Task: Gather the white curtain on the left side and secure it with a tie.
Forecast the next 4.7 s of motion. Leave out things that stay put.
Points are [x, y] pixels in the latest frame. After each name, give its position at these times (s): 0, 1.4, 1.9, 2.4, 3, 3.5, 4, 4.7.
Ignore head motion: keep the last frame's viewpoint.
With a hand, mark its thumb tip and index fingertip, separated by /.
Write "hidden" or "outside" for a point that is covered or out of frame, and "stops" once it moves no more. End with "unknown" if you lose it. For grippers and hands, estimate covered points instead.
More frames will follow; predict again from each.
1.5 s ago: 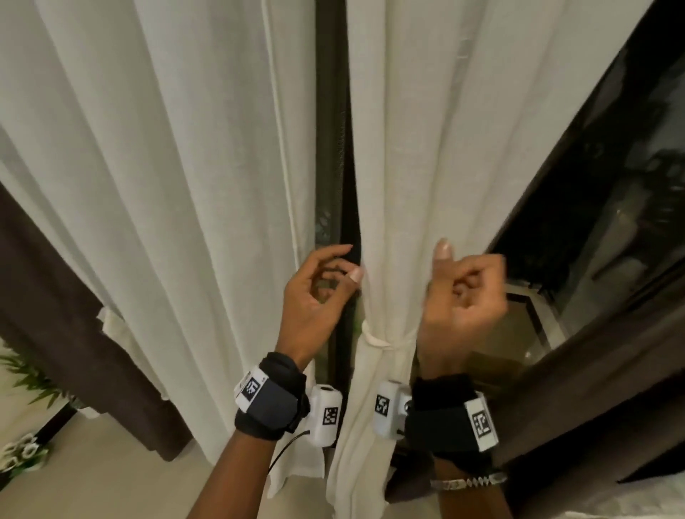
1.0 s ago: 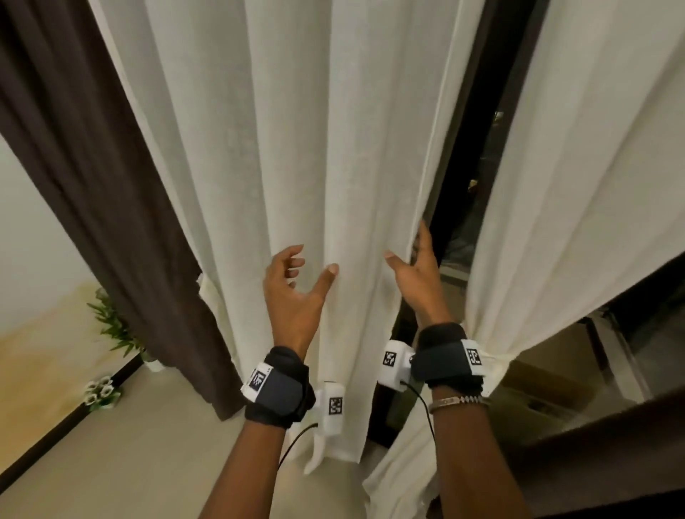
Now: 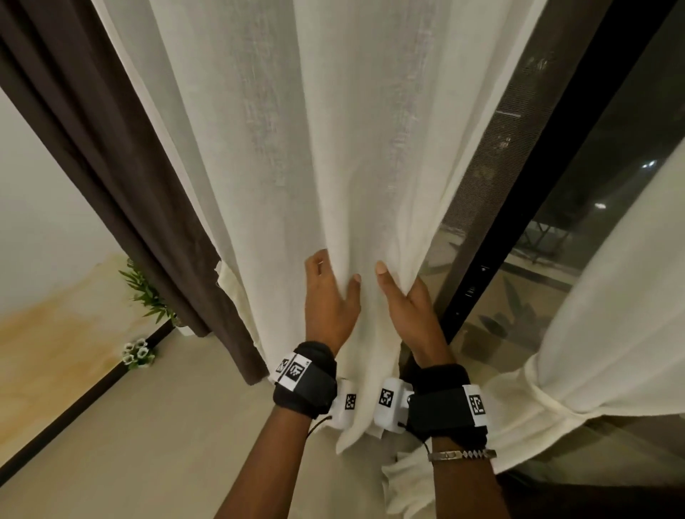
white sheer curtain: [332, 203] [321, 175] [343, 188] [354, 183] [349, 187] [331, 206] [331, 207] [347, 207]
white fabric curtain tie: [236, 302] [236, 302] [295, 292] [359, 280] [376, 320] [345, 326] [322, 328] [331, 290]
left hand: [354, 274]/[335, 249] [249, 226]/[204, 201] [318, 257]/[327, 232] [332, 244]/[338, 229] [321, 280]/[323, 286] [303, 312]/[317, 301] [325, 301]/[325, 279] [330, 289]/[319, 287]
right hand: [381, 265]/[384, 253] [368, 241]/[388, 243] [312, 258]/[311, 254] [312, 298]/[345, 294] [360, 323]/[361, 318] [368, 285]/[360, 269] [320, 300]/[323, 268] [340, 292]/[346, 284]

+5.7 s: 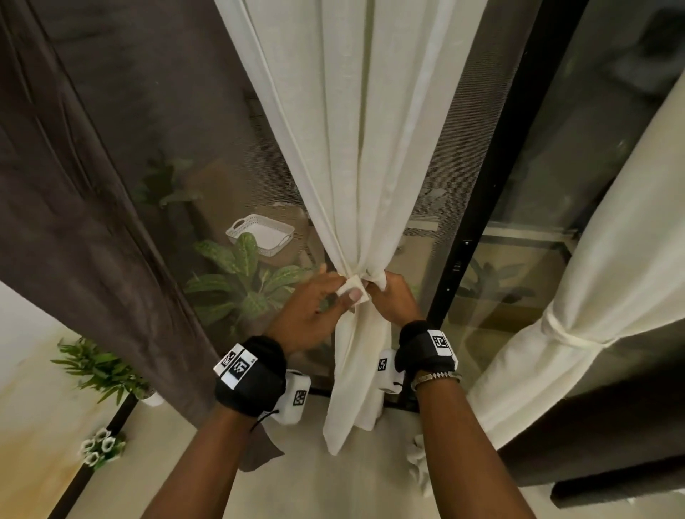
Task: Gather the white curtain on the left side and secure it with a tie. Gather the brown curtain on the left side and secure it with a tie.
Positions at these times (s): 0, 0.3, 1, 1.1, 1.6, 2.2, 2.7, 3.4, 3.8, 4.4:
white sheer curtain: [355, 198] [349, 200] [346, 214] [347, 213] [319, 222] [329, 190] stops
white fabric curtain tie: [354, 287] [352, 301] [346, 308] [345, 311] [323, 323] stops
brown satin curtain: [86, 235] [86, 235] [86, 235] [86, 235] [86, 235] [86, 235] [86, 235] outside outside outside
left hand: [358, 294]/[358, 300] [354, 306]/[352, 308] [355, 314]/[342, 292] [346, 317]/[340, 296] [250, 229]/[259, 240] [197, 275]/[198, 269] [5, 262]/outside outside outside outside
right hand: [367, 286]/[362, 287] [361, 292]/[355, 290] [352, 307]/[351, 300] [354, 308]/[352, 303] [377, 218]/[384, 205] [274, 245]/[258, 273] [4, 251]/[58, 210] [7, 207]/[14, 198] outside/[21, 190] outside

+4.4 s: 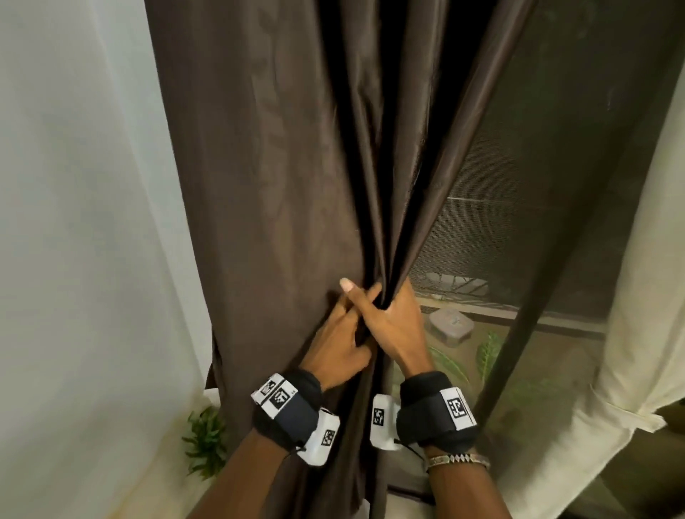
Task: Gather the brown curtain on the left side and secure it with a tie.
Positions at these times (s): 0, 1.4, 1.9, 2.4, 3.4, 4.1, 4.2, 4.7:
brown satin curtain: [332, 225] [374, 248] [383, 277] [388, 289] [393, 284] [383, 290] [380, 291] [365, 295]
brown curtain tie with white tabs: [211, 375] [211, 375] [286, 390] [353, 404] [345, 387] [354, 405] [403, 423] [385, 408]
left hand: [370, 337]/[380, 286] [368, 314]/[355, 286] [372, 334]/[359, 318] [355, 412]/[345, 405] [342, 394]/[344, 379] [391, 417]/[373, 380] [381, 406]/[374, 383] [360, 405]/[369, 385]
right hand: [350, 280]/[370, 271] [361, 288]/[352, 274] [344, 373]/[349, 334] [358, 372]/[370, 349] [360, 378]/[361, 367] [348, 365]/[351, 355] [351, 372]/[352, 363] [384, 405]/[372, 388]

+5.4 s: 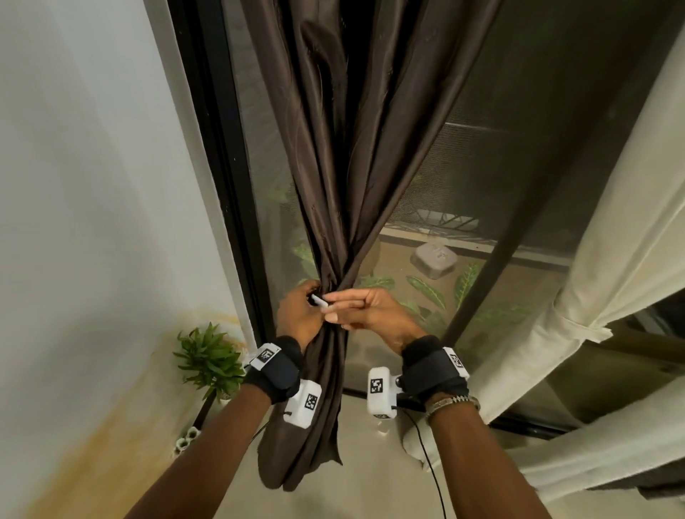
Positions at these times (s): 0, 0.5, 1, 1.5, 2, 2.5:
brown satin curtain: [345, 209] [336, 206] [331, 193] [326, 189] [333, 198] [335, 197]
brown curtain tie with white tabs: [320, 301] [331, 285] [334, 281] [307, 289] [313, 283] [326, 279]
left hand: [329, 304]/[324, 285] [314, 332]/[330, 315] [303, 261]/[307, 255] [328, 285]/[321, 293] [307, 303]/[315, 286] [324, 290]/[328, 291]
right hand: [332, 316]/[325, 298] [340, 281]/[334, 282] [342, 277]/[338, 281] [310, 288]/[311, 286] [326, 272]/[322, 273] [336, 277]/[324, 271]

